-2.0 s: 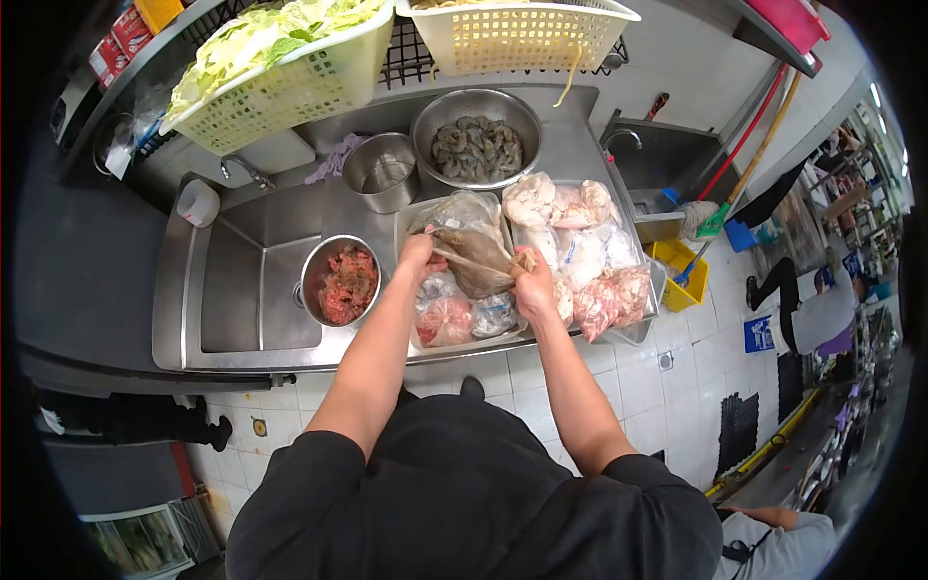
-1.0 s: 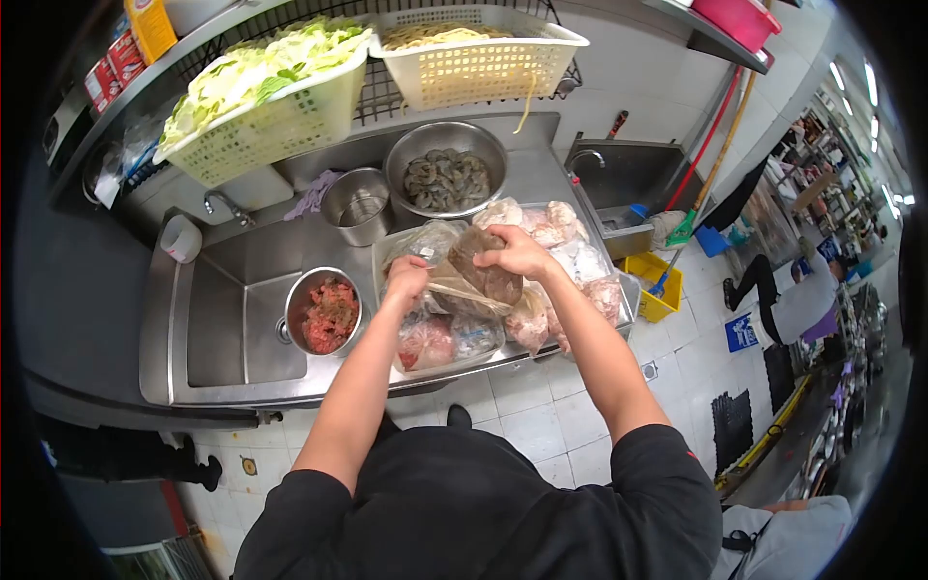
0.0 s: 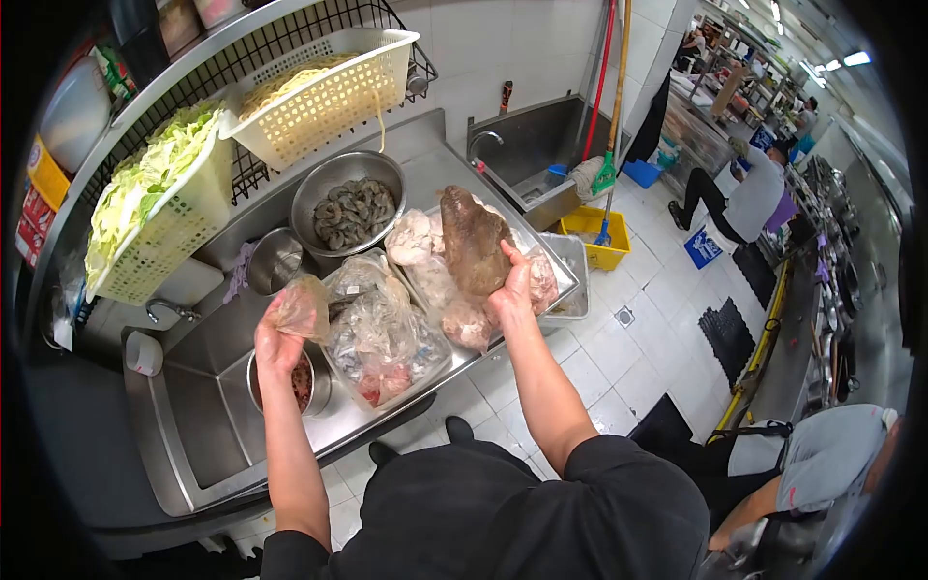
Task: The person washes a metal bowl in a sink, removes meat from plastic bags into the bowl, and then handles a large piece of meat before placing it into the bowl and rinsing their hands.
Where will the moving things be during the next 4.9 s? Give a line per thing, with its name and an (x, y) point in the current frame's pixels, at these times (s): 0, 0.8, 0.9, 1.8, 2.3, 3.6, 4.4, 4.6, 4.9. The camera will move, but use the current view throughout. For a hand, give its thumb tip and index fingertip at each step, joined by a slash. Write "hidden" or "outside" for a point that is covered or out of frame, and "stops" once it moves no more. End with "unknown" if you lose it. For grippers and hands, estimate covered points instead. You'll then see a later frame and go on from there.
large broad brown slab of meat: (474, 244) (426, 258) (416, 264) (346, 333) (337, 337) (331, 288) (340, 290) (338, 294) (335, 314)
small clear plastic bag: (300, 307) (241, 304) (255, 308) (294, 313) stops
left hand: (279, 303)/(286, 289) (228, 293)/(232, 286) (244, 302)/(245, 298) (313, 358)/(300, 306) (305, 348)/(292, 293) (303, 312)/(316, 292) (304, 309)/(325, 291) (300, 313)/(323, 294) (280, 335)/(308, 314)
right hand: (505, 241)/(491, 236) (453, 257)/(434, 254) (444, 259)/(425, 257) (378, 293)/(404, 264) (376, 306)/(376, 264) (375, 299)/(382, 267) (414, 275)/(391, 271) (425, 276)/(405, 278) (424, 294)/(417, 288)

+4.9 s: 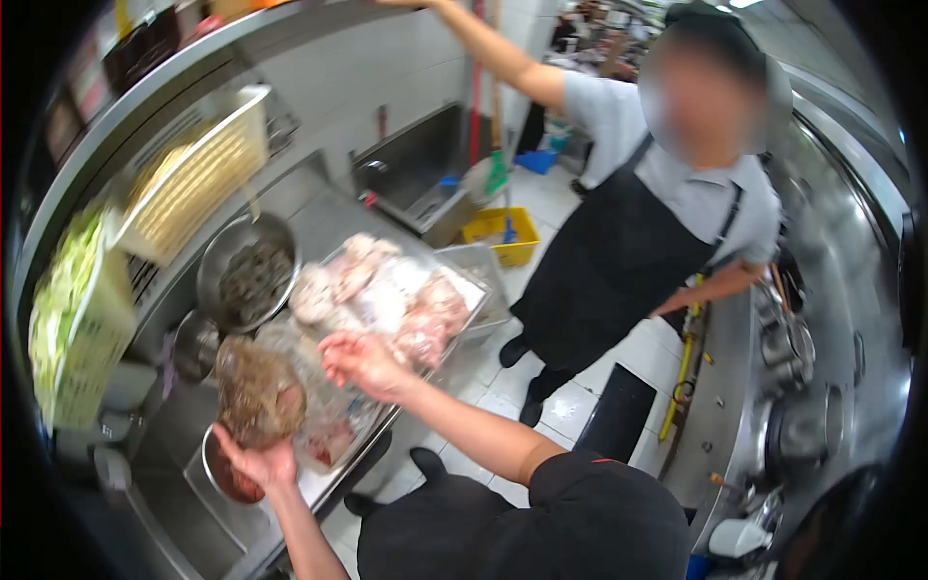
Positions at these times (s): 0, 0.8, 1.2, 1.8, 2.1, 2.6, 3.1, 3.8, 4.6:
large broad brown slab of meat: (258, 391) (260, 402) (266, 391) (262, 411) (244, 422) (224, 430) (218, 434) (249, 451) (249, 451)
left hand: (214, 427)/(234, 398) (200, 443)/(225, 415) (201, 440)/(220, 413) (207, 459)/(214, 440) (204, 472)/(201, 454) (186, 482)/(185, 466) (176, 485)/(179, 466) (191, 496)/(194, 495) (208, 519)/(197, 517)
right hand: (330, 354)/(323, 348) (310, 373)/(309, 362) (299, 375)/(303, 365) (247, 439)/(246, 404) (234, 447)/(226, 414) (210, 450)/(200, 425) (199, 428)/(194, 427) (248, 414)/(247, 407) (238, 355)/(232, 354)

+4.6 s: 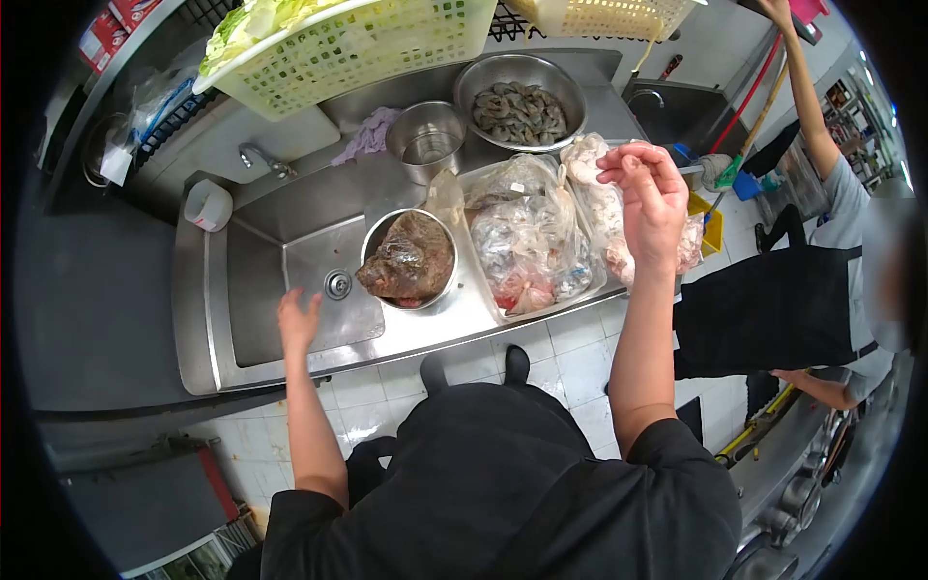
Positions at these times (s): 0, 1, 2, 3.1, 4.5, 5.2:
large crumpled clear plastic bag: (516, 186) (516, 186) (502, 187) (530, 235) (561, 275) (549, 276)
left hand: (318, 298)/(301, 291) (429, 275)/(412, 228) (422, 268)/(415, 240) (436, 256)/(426, 234) (550, 236)/(536, 232) (548, 222)/(543, 213)
right hand: (623, 161)/(618, 156) (533, 278)/(536, 265) (509, 203)/(532, 163) (559, 223)/(560, 246) (546, 230)/(545, 228) (551, 245)/(561, 240)

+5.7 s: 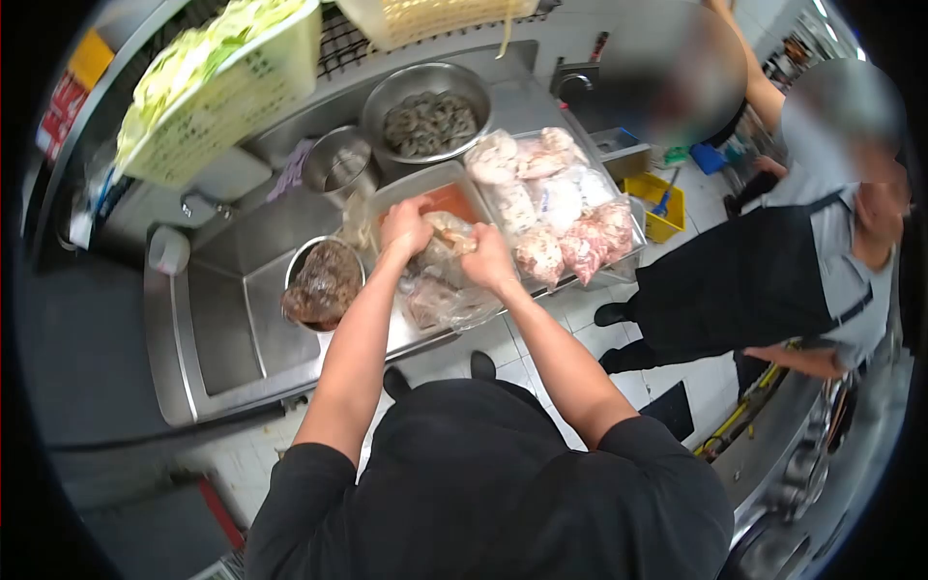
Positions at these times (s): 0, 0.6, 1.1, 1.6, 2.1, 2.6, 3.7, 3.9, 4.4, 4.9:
rough dark brown piece of meat: hidden (456, 257) (459, 253) (460, 252) (449, 248) (434, 232) (420, 222) (434, 233) (431, 258) (426, 284)
large crumpled clear plastic bag: (450, 264) (459, 270) (459, 268) (458, 267) (450, 265) (445, 260) (434, 253) (442, 262) (431, 290) (436, 295)
left hand: (424, 220)/(430, 202) (420, 215)/(417, 213) (421, 217)/(415, 215) (413, 206)/(409, 206) (404, 231)/(404, 216) (397, 227)/(403, 223) (402, 214)/(413, 206) (410, 231)/(415, 218) (412, 237)/(423, 240) (427, 243)/(433, 237)
right hand: (468, 249)/(470, 243) (478, 264)/(473, 262) (490, 267)/(487, 270) (489, 231)/(484, 224) (479, 231)/(479, 226) (465, 224)/(466, 217) (455, 204)/(449, 201) (460, 219)/(459, 208) (446, 287)/(437, 251) (446, 309)/(430, 276)

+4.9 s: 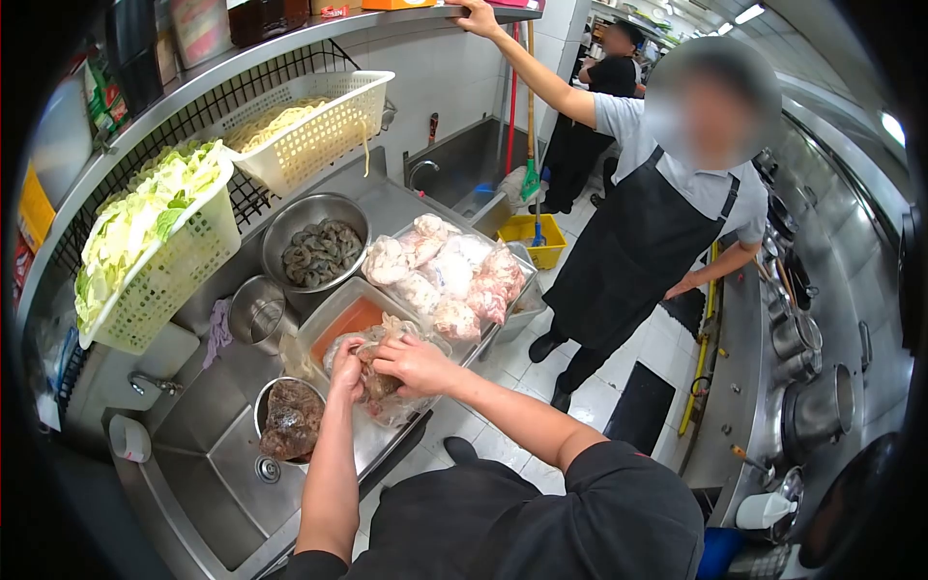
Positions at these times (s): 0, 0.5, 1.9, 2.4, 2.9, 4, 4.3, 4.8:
rough dark brown piece of meat: (380, 377) (379, 380) (384, 365) (388, 380) hidden (376, 327) (347, 299) (290, 423)
large crumpled clear plastic bag: (390, 386) (386, 381) (405, 390) (391, 395) (386, 383) (409, 396) (404, 391) (407, 388)
left hand: (362, 350)/(365, 343) (365, 356)/(372, 355) (383, 376)/(383, 363) (377, 353)/(379, 359) (377, 367)/(386, 349) (389, 358)/(389, 353) (368, 362)/(364, 355) (259, 430)/(256, 425)
right hand: (404, 390)/(380, 369) (409, 387)/(393, 375) (396, 373)/(381, 354) (411, 391)/(387, 381) (406, 406)/(389, 409) (369, 314)/(373, 293) (351, 258)/(361, 241) (273, 373)/(286, 360)

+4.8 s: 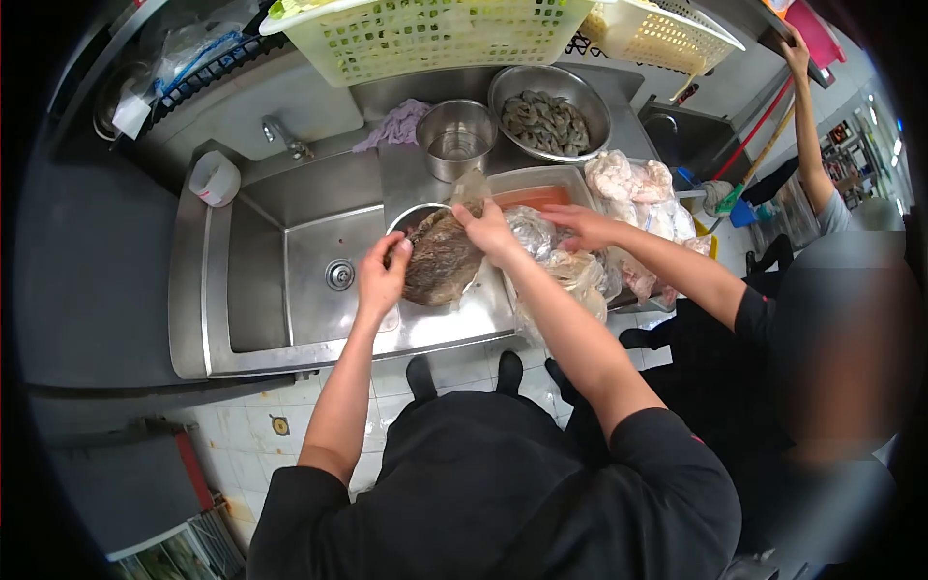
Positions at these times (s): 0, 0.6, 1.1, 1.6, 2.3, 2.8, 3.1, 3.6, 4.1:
rough dark brown piece of meat: (439, 257) (440, 252) (430, 248) (423, 234) (421, 239) (424, 242) (428, 244) (428, 251) (424, 253)
left hand: (403, 244)/(399, 236) (431, 294)/(424, 230) (410, 270)/(407, 225) (418, 200)/(415, 181) (440, 199)/(435, 200) (439, 193)/(437, 196) (432, 189)/(433, 189) (437, 208)/(427, 186) (431, 199)/(426, 186)
right hand: (458, 199)/(473, 196) (463, 201)/(482, 200) (481, 202)/(489, 208) (463, 250)/(472, 258) (397, 251)/(464, 224) (406, 249)/(469, 227) (407, 266)/(465, 233) (432, 253)/(458, 239) (447, 243)/(463, 237)

